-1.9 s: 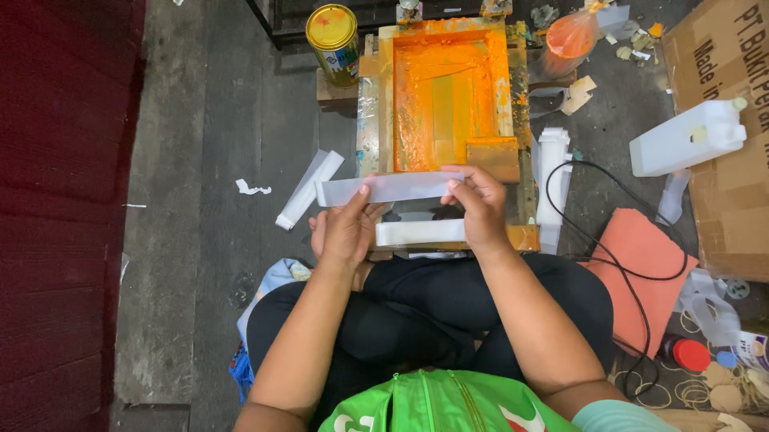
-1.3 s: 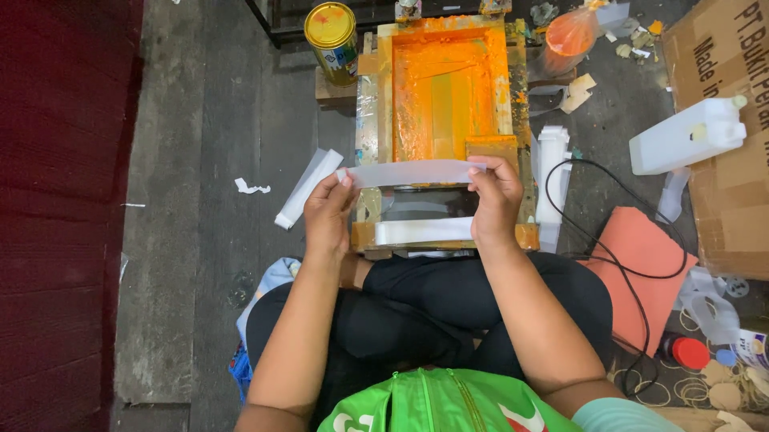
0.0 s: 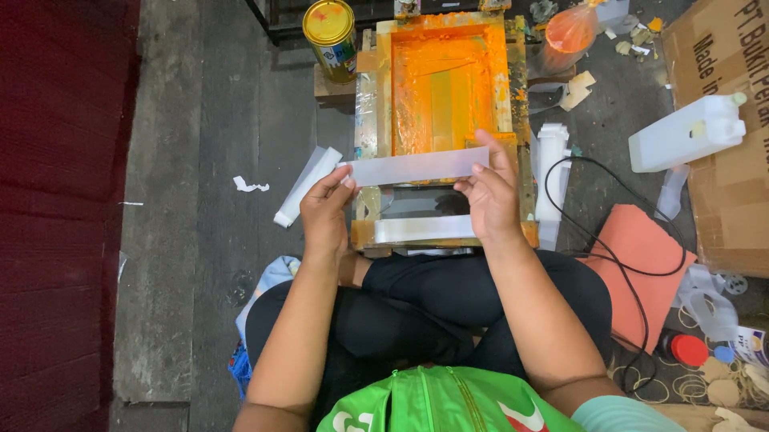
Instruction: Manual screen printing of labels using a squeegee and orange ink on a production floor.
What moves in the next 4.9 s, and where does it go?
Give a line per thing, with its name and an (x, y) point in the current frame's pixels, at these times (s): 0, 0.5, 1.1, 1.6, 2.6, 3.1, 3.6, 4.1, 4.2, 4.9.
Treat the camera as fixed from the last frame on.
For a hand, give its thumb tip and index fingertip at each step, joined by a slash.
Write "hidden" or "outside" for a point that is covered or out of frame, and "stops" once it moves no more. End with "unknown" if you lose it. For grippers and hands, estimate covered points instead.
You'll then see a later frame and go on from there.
translucent plastic label strip: (416, 167) (444, 186) (448, 193) (447, 191) (388, 182) (374, 174) (372, 188) (374, 196) (372, 197) (376, 187)
left hand: (351, 184)/(343, 169) (380, 196)/(375, 180) (406, 211)/(405, 198) (388, 195)/(381, 195) (339, 178)/(315, 177) (322, 173)/(318, 156) (375, 189)/(377, 162) (396, 196)/(397, 175) (397, 195)/(398, 175) (362, 181)/(372, 169)
right hand: (474, 166)/(482, 132) (428, 194)/(417, 158) (423, 199)/(404, 170) (427, 195)/(408, 168) (435, 184)/(418, 164) (437, 180)/(430, 177) (421, 193)/(419, 182) (406, 210)/(407, 203) (408, 210)/(408, 205) (428, 186)/(434, 187)

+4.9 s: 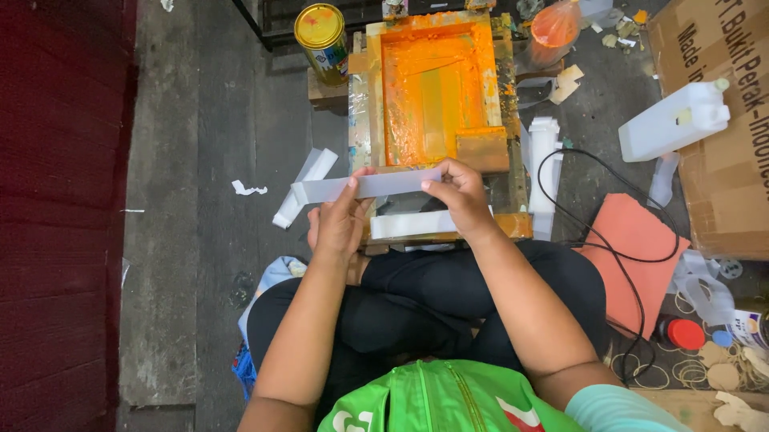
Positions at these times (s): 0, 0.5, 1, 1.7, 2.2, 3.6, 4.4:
translucent plastic label strip: (368, 186) (388, 176) (430, 161) (433, 176) (432, 227) (436, 165) (427, 152)
orange-inked wooden screen frame: (433, 95) (433, 95) (433, 95) (433, 95) (433, 96) (434, 65) (425, 66)
wooden squeegee: (482, 149) (482, 149) (482, 149) (482, 149) (483, 151) (500, 76) (490, 79)
left hand: (354, 181)/(363, 168) (342, 176)/(350, 162) (370, 181)/(368, 174) (428, 243)/(429, 221) (417, 261)/(424, 238) (424, 191)/(423, 175) (457, 204)/(435, 177)
right hand: (419, 183)/(424, 183) (439, 169)/(444, 169) (474, 145)/(477, 143) (449, 118)/(440, 105) (463, 187)/(454, 127) (463, 115)/(471, 87) (459, 119)/(466, 93)

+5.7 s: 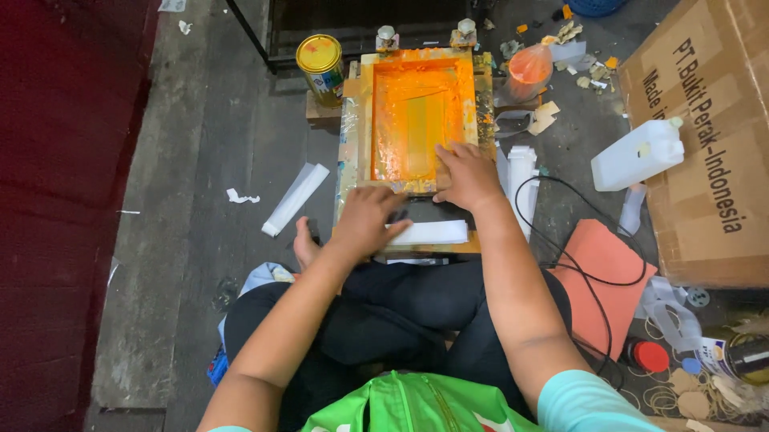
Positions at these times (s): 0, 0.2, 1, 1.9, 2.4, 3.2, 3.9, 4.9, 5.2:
wooden squeegee: (459, 166) (457, 165) (426, 148) (425, 123) (418, 150) (425, 133) (418, 140) (425, 129) (428, 137)
left hand: (409, 225)/(405, 196) (400, 205)/(380, 171) (389, 194)/(376, 167) (385, 164)/(377, 141) (384, 174)/(372, 151) (382, 179)/(368, 155) (387, 164)/(369, 141) (388, 165)/(373, 147) (392, 149)/(375, 131)
right hand: (438, 199)/(437, 149) (449, 174)/(441, 162) (427, 160)/(415, 141) (432, 132)/(416, 118) (424, 163)/(413, 143) (436, 139)/(433, 139) (425, 150)/(413, 134) (438, 140)/(422, 128) (434, 147)/(421, 129)

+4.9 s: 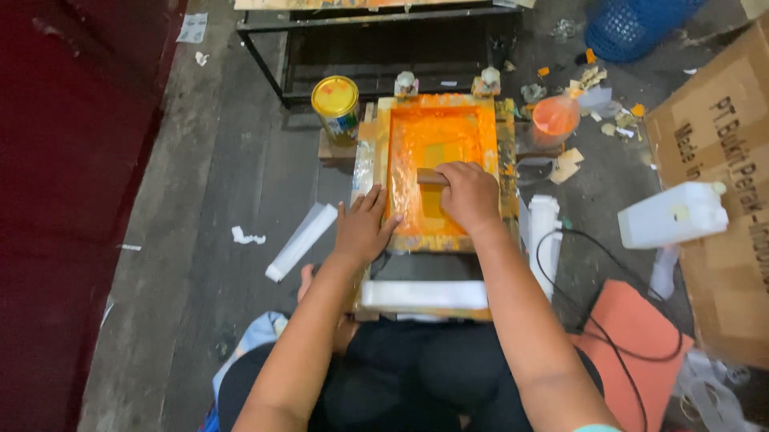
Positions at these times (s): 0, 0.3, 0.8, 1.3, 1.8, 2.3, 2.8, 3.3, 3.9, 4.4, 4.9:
wooden squeegee: (441, 176) (443, 182) (442, 212) (440, 211) (436, 194) (435, 208) (437, 209) (437, 191) (438, 212) (447, 195) (440, 183)
left hand: (401, 214)/(384, 191) (405, 198)/(387, 175) (404, 237)/(384, 208) (400, 246)/(379, 220) (403, 209)/(382, 187) (402, 241)/(382, 213) (404, 249)/(381, 220) (403, 211)/(382, 186) (402, 250)/(381, 220) (405, 243)/(382, 216) (407, 205)/(385, 180)
right hand: (454, 188)/(437, 174) (449, 193)/(436, 173) (448, 221)/(433, 204) (451, 216)/(444, 218) (444, 206)/(427, 186) (443, 221)/(429, 199) (453, 218)/(443, 217) (449, 199)/(433, 179) (442, 221)/(432, 206) (458, 202)/(449, 199) (452, 193)/(438, 174)

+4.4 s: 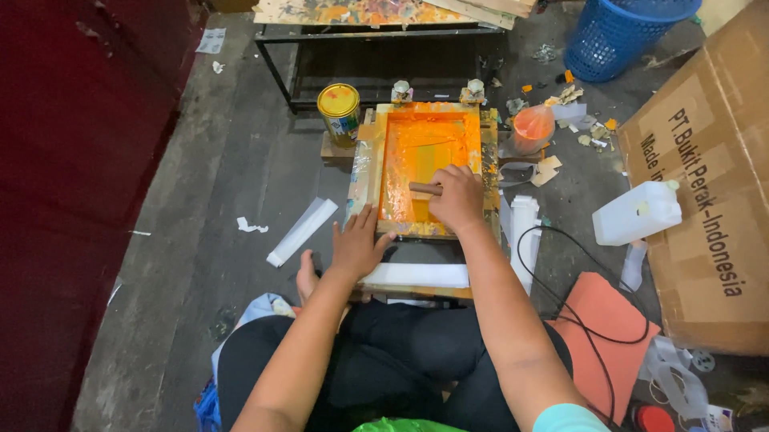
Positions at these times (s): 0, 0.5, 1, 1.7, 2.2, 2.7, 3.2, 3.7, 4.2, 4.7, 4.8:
wooden squeegee: (433, 190) (428, 182) (426, 212) (429, 186) (427, 196) (424, 214) (431, 186) (432, 194) (430, 217) (432, 190) (434, 187)
left hand: (394, 232)/(374, 209) (397, 198)/(378, 178) (394, 246)/(374, 220) (391, 224)/(373, 199) (394, 216)/(374, 193) (393, 263)/(371, 233) (395, 220)/(376, 198) (398, 216)/(378, 193) (397, 255)/(376, 225) (398, 225)/(378, 201) (401, 216)/(379, 195)
right hand: (443, 197)/(435, 194) (438, 191)/(426, 174) (433, 223)/(423, 207) (439, 192)/(429, 186) (435, 204)/(422, 186) (434, 223)/(429, 220) (442, 192)/(429, 183) (437, 206)/(427, 186) (438, 223)/(430, 220) (443, 200)/(428, 187) (443, 199)/(428, 180)

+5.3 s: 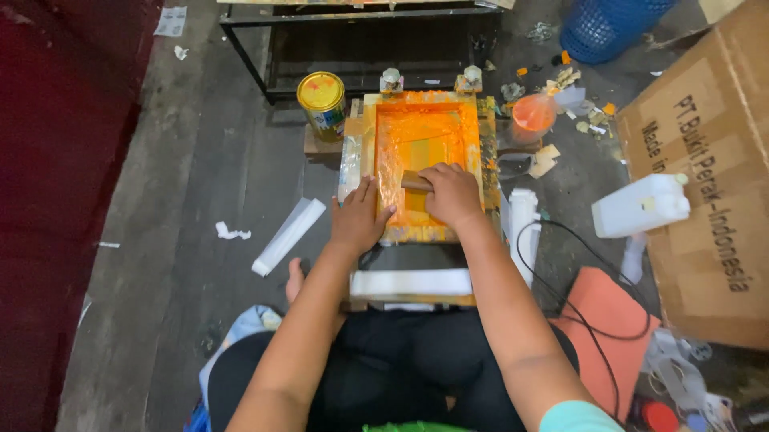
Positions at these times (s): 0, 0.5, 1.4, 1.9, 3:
wooden squeegee: (427, 181) (429, 199) (428, 171) (429, 203) (429, 185)
left hand: (394, 206)/(373, 182) (393, 239)/(371, 212) (395, 196)/(372, 172) (395, 239)/(374, 209) (395, 221)/(373, 193)
right hand: (435, 193)/(422, 176) (439, 204)/(438, 208) (440, 186)/(423, 165) (443, 209)/(433, 207) (434, 196)/(424, 180)

